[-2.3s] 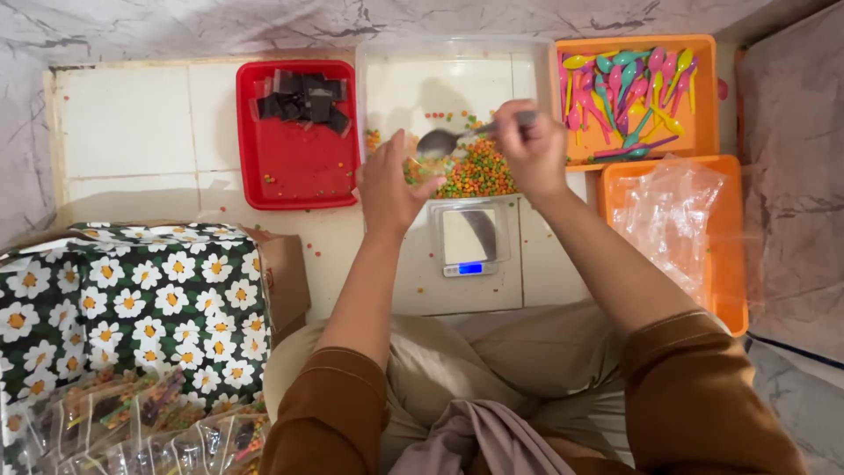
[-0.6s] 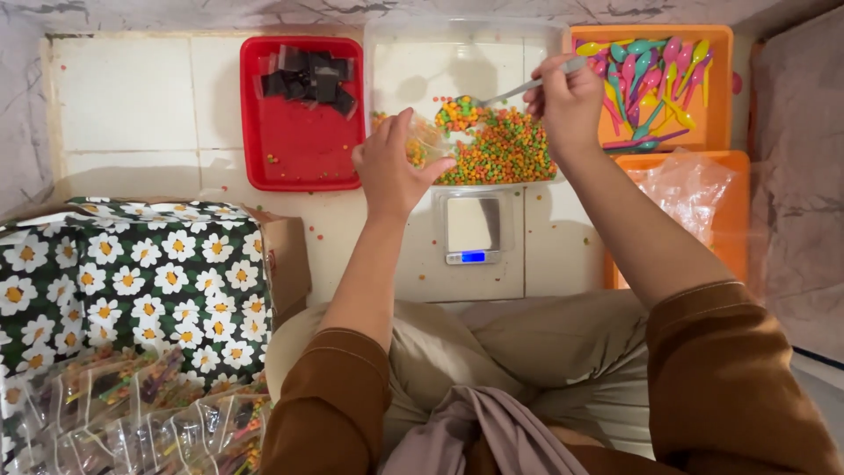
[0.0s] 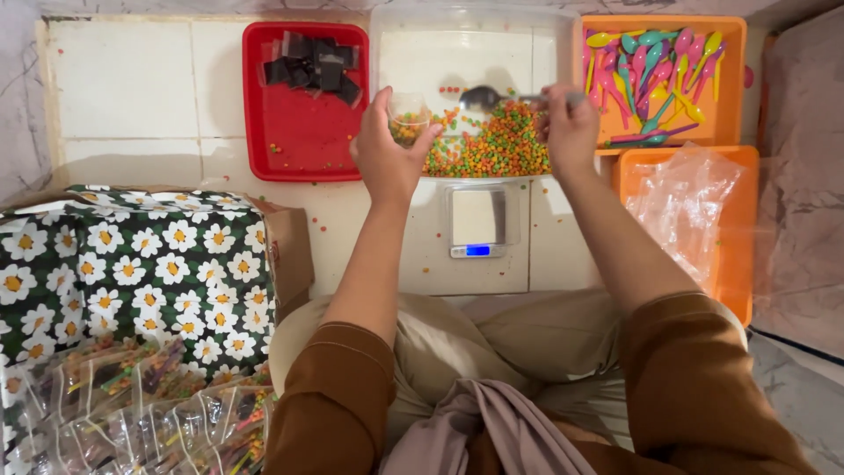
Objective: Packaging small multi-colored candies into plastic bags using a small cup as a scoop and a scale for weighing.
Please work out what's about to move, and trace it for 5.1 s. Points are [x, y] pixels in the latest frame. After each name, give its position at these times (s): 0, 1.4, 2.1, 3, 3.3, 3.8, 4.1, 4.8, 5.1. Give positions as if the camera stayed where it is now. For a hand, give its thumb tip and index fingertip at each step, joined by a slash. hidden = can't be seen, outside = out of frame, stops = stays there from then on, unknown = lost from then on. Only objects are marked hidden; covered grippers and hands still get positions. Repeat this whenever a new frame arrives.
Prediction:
metal spoon: [520, 98] [535, 102] [519, 104] [500, 141] [520, 118] [488, 114] [507, 111] [475, 169] [475, 169]
small clear zip bag: [409, 124] [414, 125] [403, 129] [410, 125] [423, 137] [441, 144] [400, 125] [437, 224] [518, 306]
left hand: [438, 127]/[389, 92] [448, 133]/[395, 91] [429, 129]/[384, 92] [435, 135]/[393, 101] [458, 156]/[416, 111] [465, 157]/[428, 108] [426, 125]/[394, 92] [422, 160]/[437, 152] [554, 387]/[576, 231]
right hand: [555, 88]/[545, 90] [575, 83]/[563, 87] [553, 98]/[542, 101] [529, 127]/[516, 134] [563, 99]/[548, 108] [516, 101]/[512, 106] [522, 122]/[517, 114] [507, 185]/[497, 161] [542, 251]/[544, 241]

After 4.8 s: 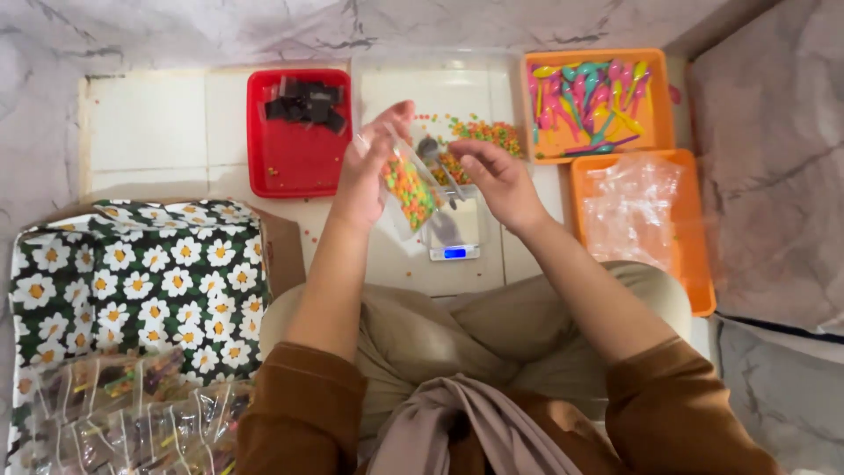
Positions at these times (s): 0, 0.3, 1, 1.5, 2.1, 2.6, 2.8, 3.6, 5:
small clear zip bag: [407, 186] [471, 231] [508, 245] [426, 211] [430, 197] [430, 197] [430, 197] [442, 208] [357, 104]
left hand: [391, 132]/[404, 132] [487, 251]/[498, 153] [510, 265]/[504, 251] [399, 207]/[394, 204] [384, 193]/[364, 183] [381, 191]/[366, 186] [390, 191]/[373, 184] [420, 213]/[415, 208] [324, 97]/[317, 87]
right hand: [464, 161]/[454, 144] [490, 196]/[489, 186] [526, 225]/[528, 217] [534, 179]/[537, 167] [531, 183]/[528, 174] [533, 183]/[528, 175] [529, 181]/[526, 175] [521, 197]/[520, 189] [340, 119]/[351, 77]

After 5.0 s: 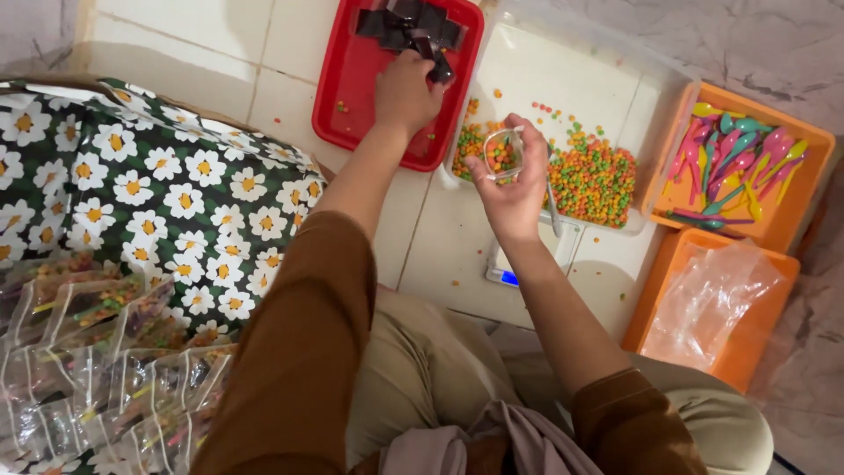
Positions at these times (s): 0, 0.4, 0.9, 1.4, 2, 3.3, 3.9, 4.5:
small clear zip bag: [502, 154] [531, 220] [572, 423] outside outside outside outside outside
small dark sachet: [438, 66] [524, 228] outside outside outside outside outside outside
left hand: [436, 87]/[431, 69] [505, 290]/[503, 279] outside outside outside outside outside outside
right hand: [469, 160]/[515, 121] [490, 229]/[564, 179] [521, 433]/[628, 405] outside outside outside outside [745, 470]/[747, 458]

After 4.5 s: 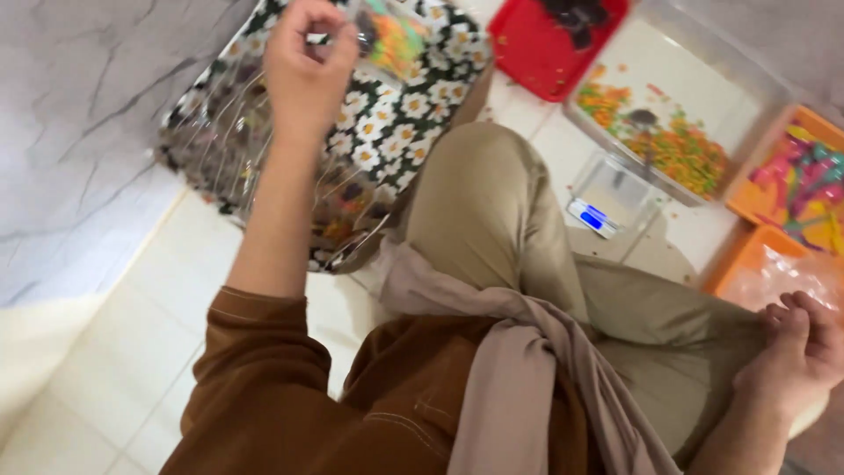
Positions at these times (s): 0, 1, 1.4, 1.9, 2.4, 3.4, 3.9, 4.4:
small clear zip bag: [388, 40] [320, 136] [330, 138] [344, 142] stops
small dark sachet: [364, 32] hidden hidden hidden hidden hidden [318, 132] [318, 132]
small clear zip bag: hidden hidden hidden hidden [792, 347] [771, 250] [709, 258] [687, 265]
left hand: [347, 35]/[341, 25] [294, 132]/[289, 126] [363, 77]/[362, 73] [656, 214]/[663, 194] [609, 212]/[595, 188] [741, 296]/[831, 239] [677, 293]/[768, 228] [652, 276]/[737, 253]
right hand: [800, 317]/[802, 300] [708, 297]/[709, 286] [708, 294]/[710, 285] [810, 327]/[809, 312] [831, 357]/[843, 359] [790, 279]/[806, 263] [736, 279]/[752, 260] [682, 286]/[699, 269]

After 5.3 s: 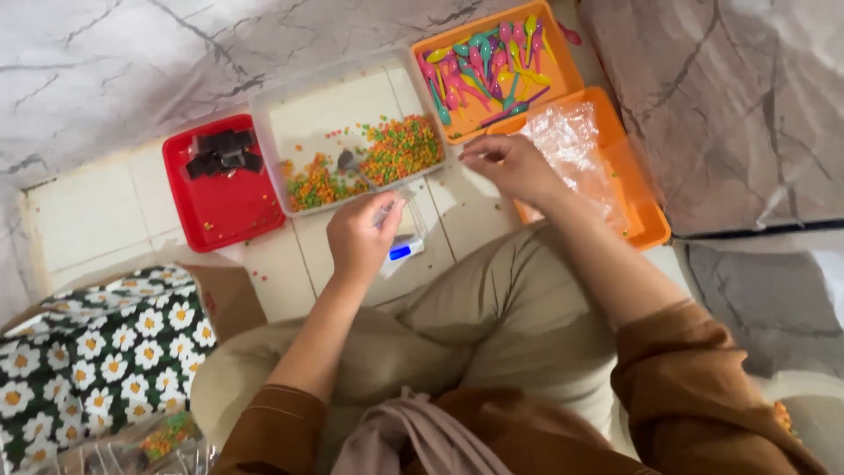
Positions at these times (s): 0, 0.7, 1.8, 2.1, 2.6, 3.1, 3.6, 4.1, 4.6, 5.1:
metal spoon: [361, 175] [361, 175] [361, 175] [361, 175] [375, 137] [396, 161] [375, 163] [333, 141] [384, 145] [370, 187]
small clear zip bag: [390, 215] [404, 100] [273, 196] [269, 191] [257, 174] [278, 172] [306, 186] [315, 188] [295, 183] [291, 182]
pink plastic spoon: hidden [476, 71] [267, 206] [265, 202] hidden hidden hidden hidden hidden hidden
left hand: [403, 204]/[396, 198] [436, 109]/[401, 65] [295, 197]/[263, 179] [287, 185]/[265, 178] [277, 170]/[250, 159] [299, 174]/[260, 155] [334, 196]/[293, 171] [334, 198]/[299, 170] [315, 188]/[274, 170] [310, 186]/[273, 167]
right hand: [467, 168]/[464, 159] [475, 97]/[467, 88] [419, 185]/[409, 173] [393, 193]/[363, 194] [385, 141]/[379, 139] [401, 151]/[400, 158] [385, 148]/[383, 155] [346, 129]/[343, 132] [399, 139]/[392, 139] [378, 174]/[377, 180]

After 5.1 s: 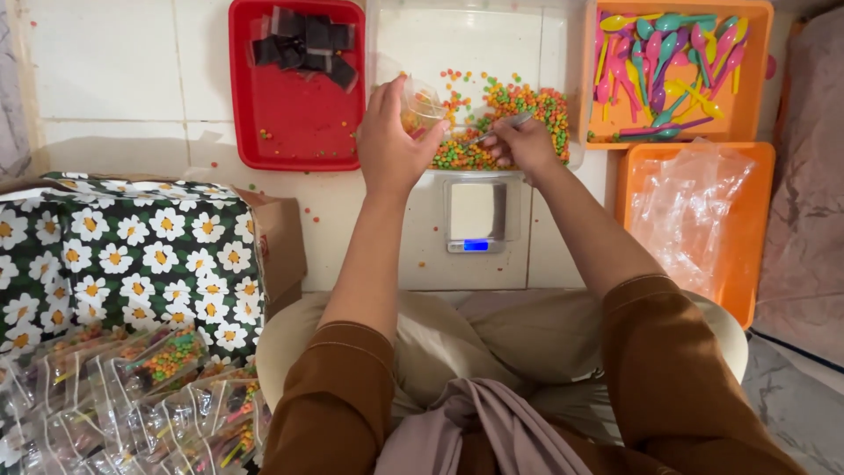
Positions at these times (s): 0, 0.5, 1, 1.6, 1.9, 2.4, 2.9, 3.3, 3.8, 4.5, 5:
metal spoon: [485, 137] [543, 95] [523, 87] [510, 142] [513, 152] [541, 101] [508, 100] [531, 106] [499, 150] [551, 91] [537, 129]
small clear zip bag: [419, 110] [427, 118] [442, 123] [431, 117] [431, 116] [437, 118] [450, 126] [422, 104] [413, 100] [447, 126] [433, 108]
left hand: [440, 124]/[406, 79] [444, 136]/[412, 88] [461, 142]/[430, 94] [452, 132]/[417, 90] [450, 132]/[417, 90] [453, 140]/[421, 90] [466, 144]/[440, 91] [444, 114]/[403, 75] [443, 110]/[396, 71] [471, 142]/[446, 93] [453, 120]/[427, 72]
right hand: [499, 124]/[492, 129] [567, 83]/[557, 83] [541, 80]/[538, 74] [534, 139]/[527, 135] [532, 141]/[526, 144] [577, 89]/[570, 88] [530, 94]/[525, 89] [559, 106]/[552, 102] [524, 138]/[521, 139] [585, 72]/[582, 73] [562, 126]/[560, 124]

